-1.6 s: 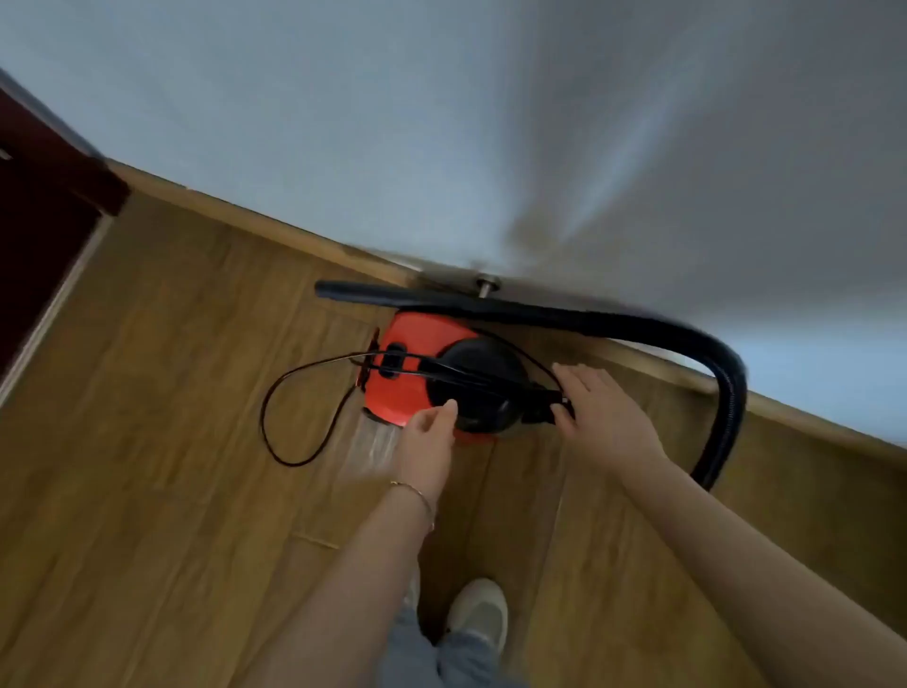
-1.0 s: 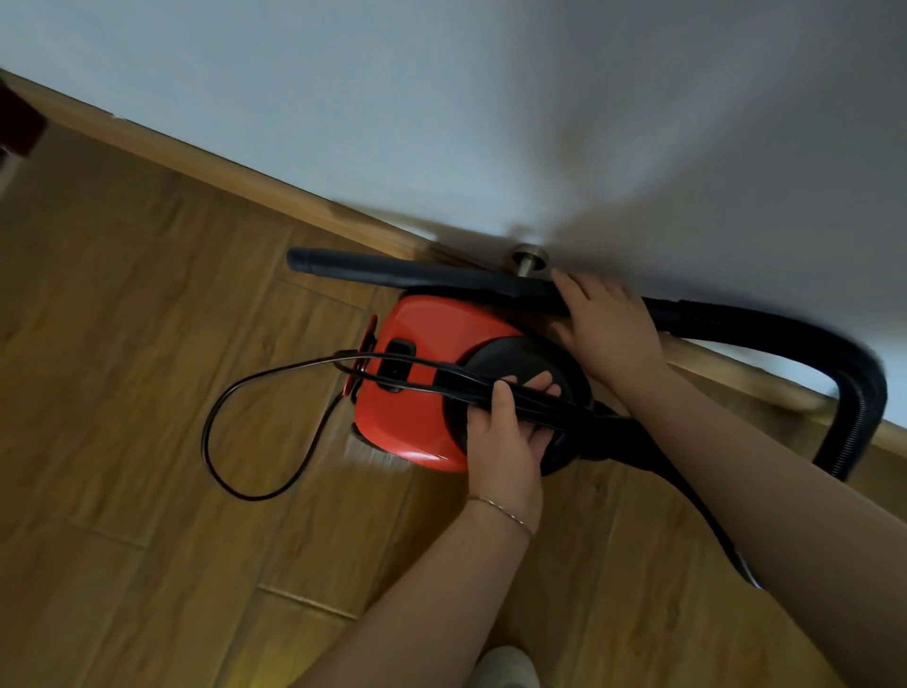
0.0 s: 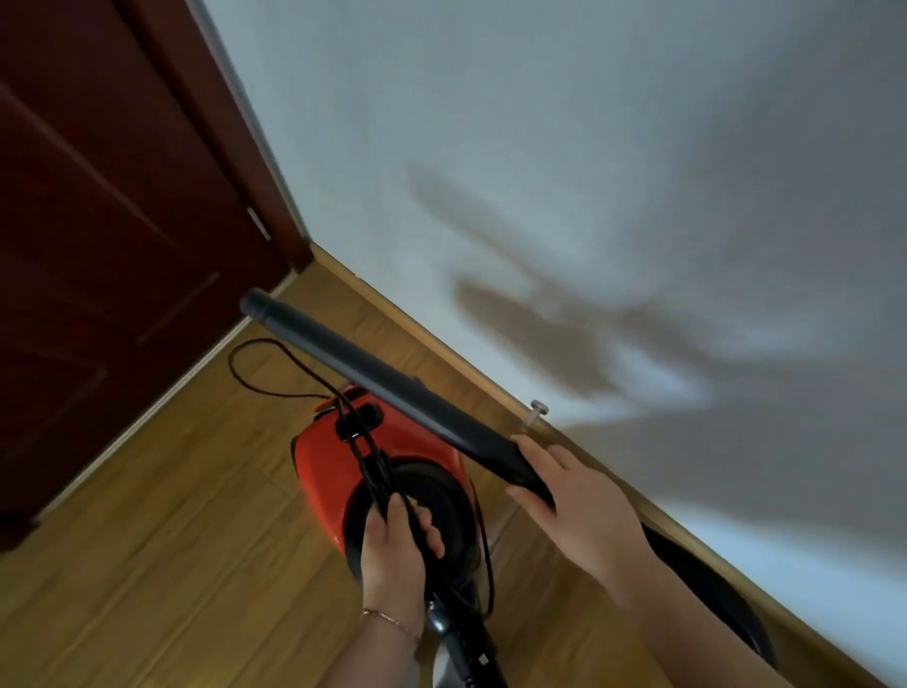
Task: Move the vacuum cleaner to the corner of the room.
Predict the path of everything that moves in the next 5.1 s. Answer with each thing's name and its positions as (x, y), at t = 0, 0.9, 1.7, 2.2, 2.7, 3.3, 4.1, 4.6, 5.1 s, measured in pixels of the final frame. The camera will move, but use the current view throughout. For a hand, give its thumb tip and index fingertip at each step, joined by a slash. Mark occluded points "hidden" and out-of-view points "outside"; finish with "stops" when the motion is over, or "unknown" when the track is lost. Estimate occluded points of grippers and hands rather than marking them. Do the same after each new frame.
black power plug with cord: (479, 650) outside hidden hidden hidden hidden hidden hidden hidden

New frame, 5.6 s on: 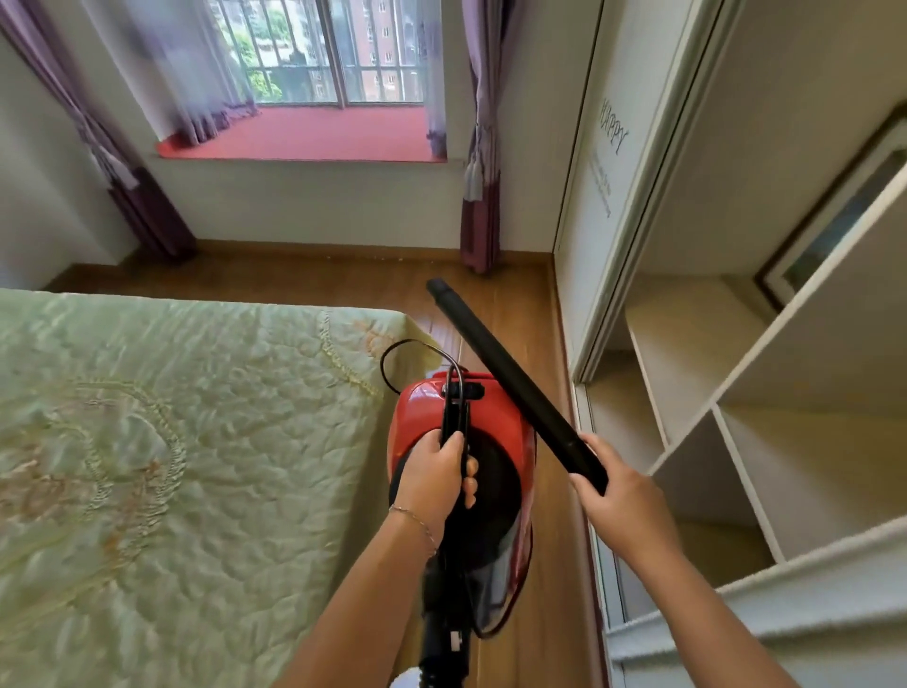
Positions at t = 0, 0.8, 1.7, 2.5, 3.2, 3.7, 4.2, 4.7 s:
red and black canister vacuum cleaner: (463, 482) (436, 233) (424, 151) (319, 124) (233, 110) (153, 120) (76, 126) (2, 130)
black vacuum wand with hose: (514, 380) (460, 180) (421, 110) (308, 103) (213, 111) (128, 123) (55, 130) outside
left hand: (461, 435)/(466, 449) (446, 221)/(451, 221) (413, 140)/(421, 138) (309, 117)/(315, 115) (217, 108)/(223, 105) (136, 119)/(142, 117) (63, 125)/(68, 122) outside
right hand: (570, 471)/(574, 430) (504, 236)/(506, 215) (457, 142)/(452, 129) (347, 119)/(338, 110) (253, 115)/(240, 109) (172, 122)/(157, 116) (104, 129)/(88, 123) (29, 133)/(15, 129)

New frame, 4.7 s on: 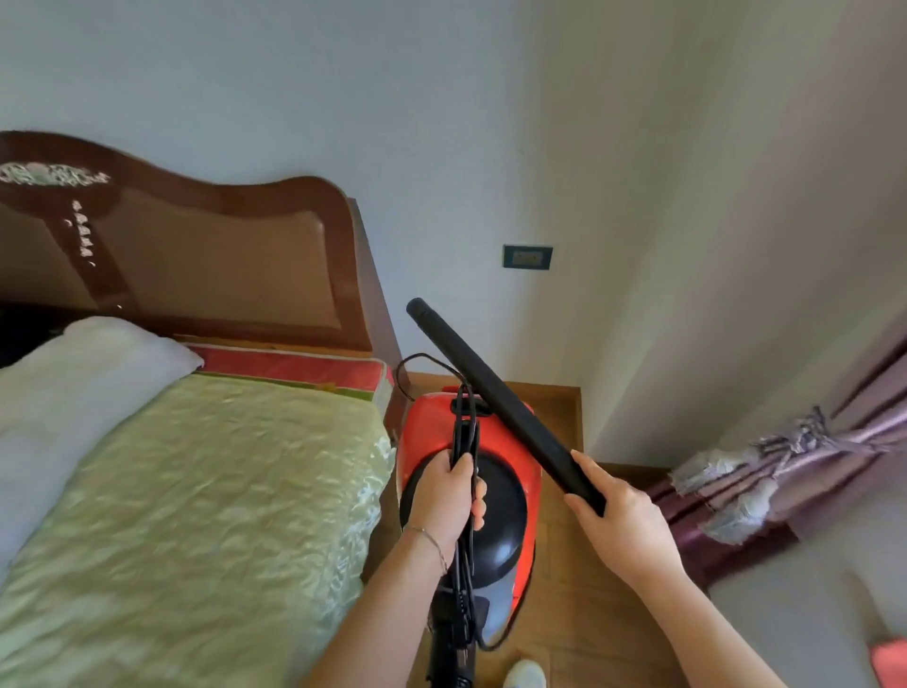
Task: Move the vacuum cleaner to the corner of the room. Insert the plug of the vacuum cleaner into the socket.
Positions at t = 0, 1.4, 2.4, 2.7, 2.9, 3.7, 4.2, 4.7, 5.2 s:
red and black canister vacuum cleaner: (471, 504) (492, 433) stops
black vacuum wand with hose: (503, 403) (538, 423) (535, 432) stops
black power plug with cord: hidden (487, 474) (486, 465) (484, 448) (484, 448) (484, 448) (484, 448) (483, 449) (484, 426)
left hand: (468, 457)/(475, 473) (496, 416)/(500, 421) (491, 416)/(494, 413) (482, 418)/(480, 412) (469, 418)/(466, 412) (474, 420)/(474, 418) (477, 410)/(481, 404) (470, 416)/(476, 416) (474, 418)/(490, 415)
right hand: (567, 494)/(572, 444) (555, 463)/(562, 448) (542, 476)/(553, 459) (513, 456)/(517, 434) (512, 439)/(515, 421) (520, 444)/(519, 422) (519, 423)/(519, 410) (480, 450)/(488, 453) (482, 435)/(483, 436)

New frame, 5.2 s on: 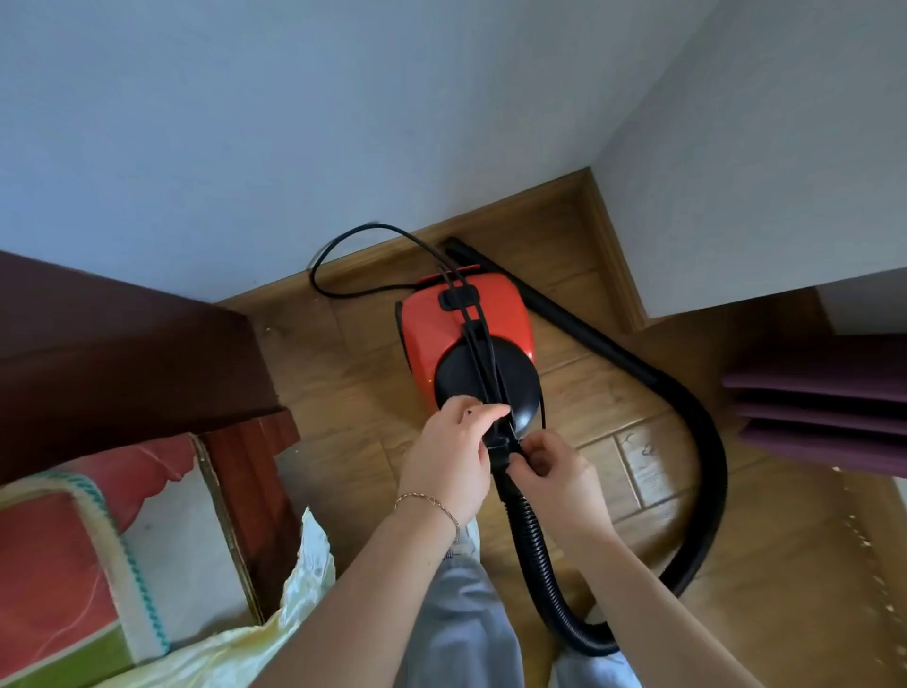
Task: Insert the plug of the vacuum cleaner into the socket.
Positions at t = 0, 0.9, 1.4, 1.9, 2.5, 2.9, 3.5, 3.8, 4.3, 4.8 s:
black power plug with cord: (516, 451) (572, 226) (618, 31) (389, 105) (404, 231) (434, 234) (441, 189) (469, 257) (476, 300) (452, 314)
left hand: (472, 433)/(506, 396) (540, 315)/(550, 334) (560, 264)/(599, 313) (442, 254)/(482, 290) (433, 315)/(462, 336) (461, 326)/(486, 337) (461, 293)/(491, 310) (473, 333)/(491, 351) (472, 352)/(470, 357) (455, 373)/(475, 392)
right hand: (512, 457)/(515, 458) (556, 265)/(559, 221) (571, 141)/(548, 100) (564, 274)/(539, 268) (495, 310)/(456, 293) (496, 315)/(476, 311) (520, 314)/(506, 298) (515, 338)/(507, 326) (507, 340)/(504, 333) (521, 338)/(502, 315)

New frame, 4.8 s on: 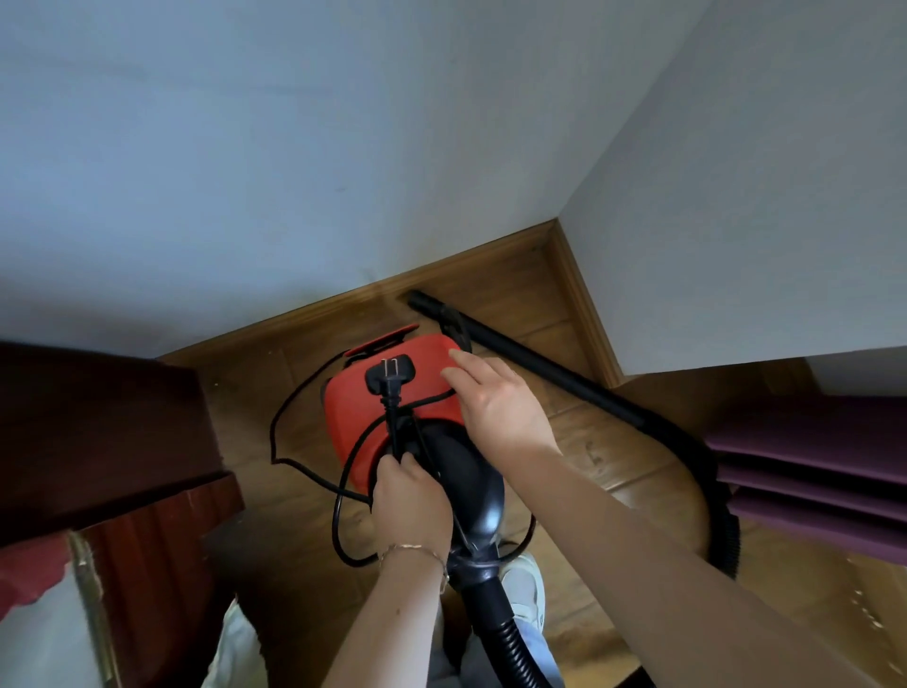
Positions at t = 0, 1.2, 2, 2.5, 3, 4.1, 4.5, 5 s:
red and black canister vacuum cleaner: (418, 443) (409, 410) (412, 401) stops
black power plug with cord: (391, 384) (387, 347) (332, 307) hidden hidden hidden hidden hidden
left hand: (396, 450)/(418, 474) (394, 408)/(415, 430) (354, 388)/(389, 401) (173, 107)/(280, 83) unknown
right hand: (476, 406)/(455, 380) (508, 357)/(501, 346) (407, 363)/(396, 342) unknown

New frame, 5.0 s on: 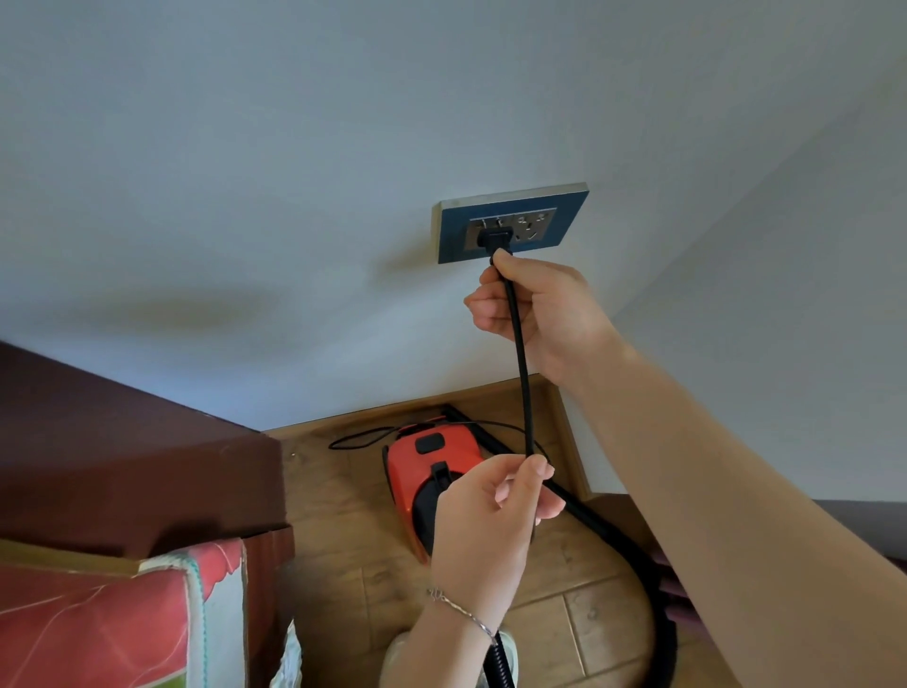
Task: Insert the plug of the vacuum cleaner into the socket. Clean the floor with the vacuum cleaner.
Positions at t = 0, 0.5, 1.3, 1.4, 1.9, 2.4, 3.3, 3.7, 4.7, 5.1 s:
black vacuum wand with hose: (503, 452) (503, 452) (503, 452) (503, 452) (503, 452) (503, 452) (535, 501) (549, 500) (500, 511) (474, 473)
left hand: (537, 454)/(559, 473) (534, 440)/(559, 457) (496, 444)/(509, 433) (481, 450)/(485, 431) (493, 567)/(492, 543) (547, 628)/(544, 612) (553, 512)/(548, 500) (563, 525)/(557, 510) (447, 457)/(454, 457) (458, 447)/(448, 448)
right hand: (495, 256)/(480, 280) (494, 250)/(481, 273) (496, 277)/(476, 297) (511, 314)/(489, 326) (544, 540)/(528, 526) (575, 583)/(566, 572) (553, 498)/(552, 480) (571, 517)/(580, 488) (561, 539)/(566, 503) (538, 503)/(535, 466)

